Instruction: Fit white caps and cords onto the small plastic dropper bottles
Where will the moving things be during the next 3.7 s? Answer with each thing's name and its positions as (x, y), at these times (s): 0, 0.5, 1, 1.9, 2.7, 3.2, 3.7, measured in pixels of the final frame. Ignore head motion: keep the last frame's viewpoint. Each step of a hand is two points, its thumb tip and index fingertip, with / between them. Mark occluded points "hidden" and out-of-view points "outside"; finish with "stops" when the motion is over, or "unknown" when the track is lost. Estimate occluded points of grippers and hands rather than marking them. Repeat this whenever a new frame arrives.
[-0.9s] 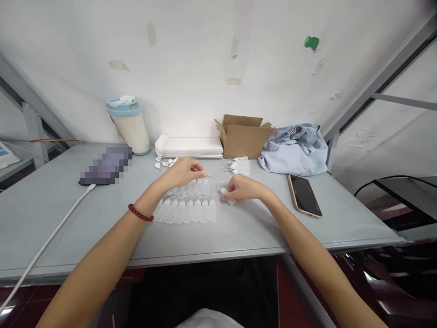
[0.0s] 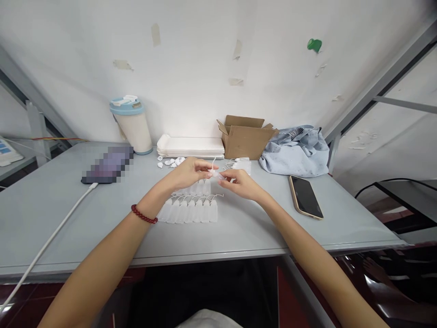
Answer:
small translucent dropper bottle: (218, 177) (220, 175) (221, 172) (223, 173) (225, 171) stops
left hand: (214, 175)/(218, 172) (217, 175)/(214, 177) (220, 172)/(213, 179) (221, 171)/(215, 179) (220, 169)/(214, 177) (223, 172)/(217, 178) (222, 165)/(213, 181)
right hand: (220, 182)/(225, 188) (221, 175)/(218, 181) (222, 170)/(219, 175) (224, 165)/(225, 171) (218, 173)/(221, 171) (226, 163)/(233, 176) (222, 168)/(222, 173)

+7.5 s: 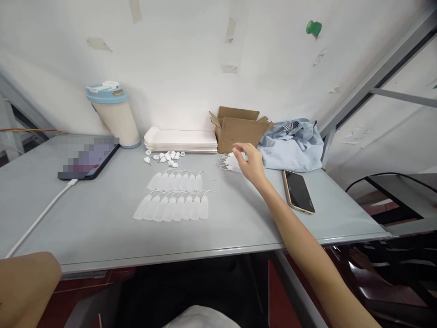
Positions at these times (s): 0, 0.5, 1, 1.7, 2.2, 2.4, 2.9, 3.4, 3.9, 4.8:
small translucent dropper bottle: (204, 208) (204, 208) (204, 208) (207, 209) (208, 179) (204, 177) (205, 173) (209, 174) stops
white bottle cap: hidden hidden hidden (173, 161) (182, 161) (195, 164) (198, 168) (202, 173) stops
right hand: (235, 149)/(233, 147) (234, 149)/(232, 148) (213, 191)/(225, 196) (206, 209)/(221, 214) (207, 181)/(217, 190) (202, 179)/(210, 190) (204, 172)/(211, 187) (210, 163)/(211, 170) stops

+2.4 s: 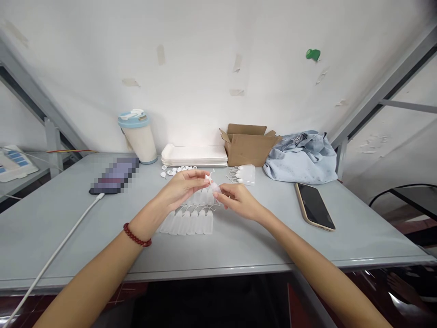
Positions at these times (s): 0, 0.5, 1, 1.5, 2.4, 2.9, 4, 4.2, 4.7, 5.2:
small translucent dropper bottle: (216, 190) (218, 187) (221, 188) (223, 188) (224, 188) (223, 188) (221, 185) (220, 186) (220, 187) (260, 156)
white bottle cap: (208, 179) (210, 183) (215, 187) (215, 189) (216, 189) (216, 188) (214, 185) (213, 185) (213, 187) (252, 153)
left hand: (210, 180)/(210, 175) (213, 185)/(213, 180) (217, 188)/(217, 189) (220, 188)/(217, 197) (220, 188)/(219, 194) (221, 188)/(219, 197) (217, 183)/(214, 197) (217, 184)/(212, 198) (217, 189)/(212, 200) (163, 172)/(165, 169)
right hand: (215, 193)/(222, 204) (217, 187)/(224, 201) (222, 178)/(223, 185) (223, 178)/(225, 185) (223, 177)/(223, 184) (223, 176)/(223, 183) (222, 181)/(222, 188) (222, 180)/(222, 191) (220, 180)/(233, 193) (262, 156)/(257, 153)

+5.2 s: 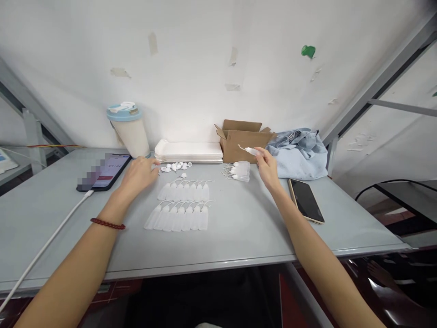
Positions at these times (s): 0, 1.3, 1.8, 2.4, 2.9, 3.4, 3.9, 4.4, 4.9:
small translucent dropper bottle: (255, 152) (243, 168) (243, 168) (243, 168) hidden hidden hidden hidden hidden
white bottle cap: (248, 149) (235, 164) (235, 164) (235, 164) hidden hidden hidden hidden hidden
white bottle cap: hidden (161, 175) (188, 170) (201, 176) (206, 178) (206, 178) (205, 181) stops
left hand: (157, 168)/(159, 165) (160, 179)/(160, 180) (193, 170)/(187, 173) (204, 177)/(202, 173) (207, 178)/(207, 171) (206, 178)/(207, 171) (206, 180)/(206, 171) (208, 178)/(207, 174) (206, 179)/(207, 170)
right hand: (257, 153)/(253, 149) (209, 193)/(203, 193) (208, 193)/(205, 196) (210, 195)/(205, 193) (214, 194)/(206, 196) (215, 188)/(215, 195) (215, 190)/(213, 198) (216, 190)/(216, 197) (216, 190)/(216, 196)

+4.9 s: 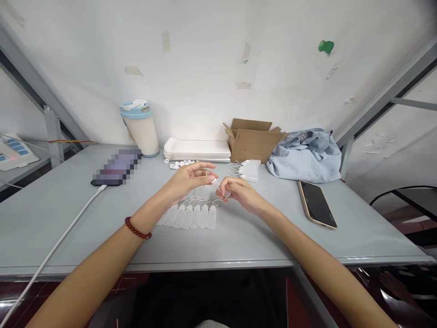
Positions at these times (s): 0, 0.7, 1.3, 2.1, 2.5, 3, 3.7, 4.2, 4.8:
left hand: (215, 178)/(216, 168) (217, 172)/(209, 183) (218, 183)/(218, 186) (218, 181)/(211, 193) (217, 179)/(214, 191) (219, 182)/(212, 193) (219, 180)/(212, 193) (217, 179)/(209, 192) (219, 180)/(216, 191)
right hand: (225, 189)/(225, 195) (225, 189)/(224, 198) (225, 186)/(225, 193) (225, 185)/(226, 193) (225, 184)/(225, 189) (224, 185)/(224, 193) (223, 183)/(223, 190) (218, 185)/(222, 194) (221, 179)/(223, 195)

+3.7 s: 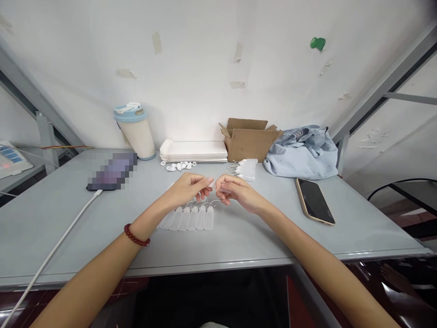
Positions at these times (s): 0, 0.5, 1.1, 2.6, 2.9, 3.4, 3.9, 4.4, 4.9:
small translucent dropper bottle: (218, 186) (218, 185) (219, 187) (241, 159) stops
small translucent dropper bottle: (209, 219) (209, 219) (209, 219) (213, 220) (220, 219) (219, 186) stops
white bottle cap: (211, 183) (210, 183) (212, 186) (235, 163) stops
white bottle cap: hidden hidden hidden (189, 178) (190, 177) (196, 170) (210, 182) (210, 185) (211, 186)
left hand: (215, 180)/(209, 194) (214, 180)/(206, 194) (215, 181)/(213, 192) (188, 177)/(193, 180) (190, 177)/(194, 178) (197, 173)/(198, 174) (212, 183)/(210, 186) (213, 188)/(211, 184) (214, 184)/(212, 179)
right hand: (220, 184)/(219, 191) (215, 186)/(219, 194) (218, 179)/(220, 196) (214, 215)/(211, 223) (217, 215)/(215, 222) (222, 194)/(216, 197) (222, 197)/(216, 200) (220, 194)/(218, 197) (218, 191)/(218, 193)

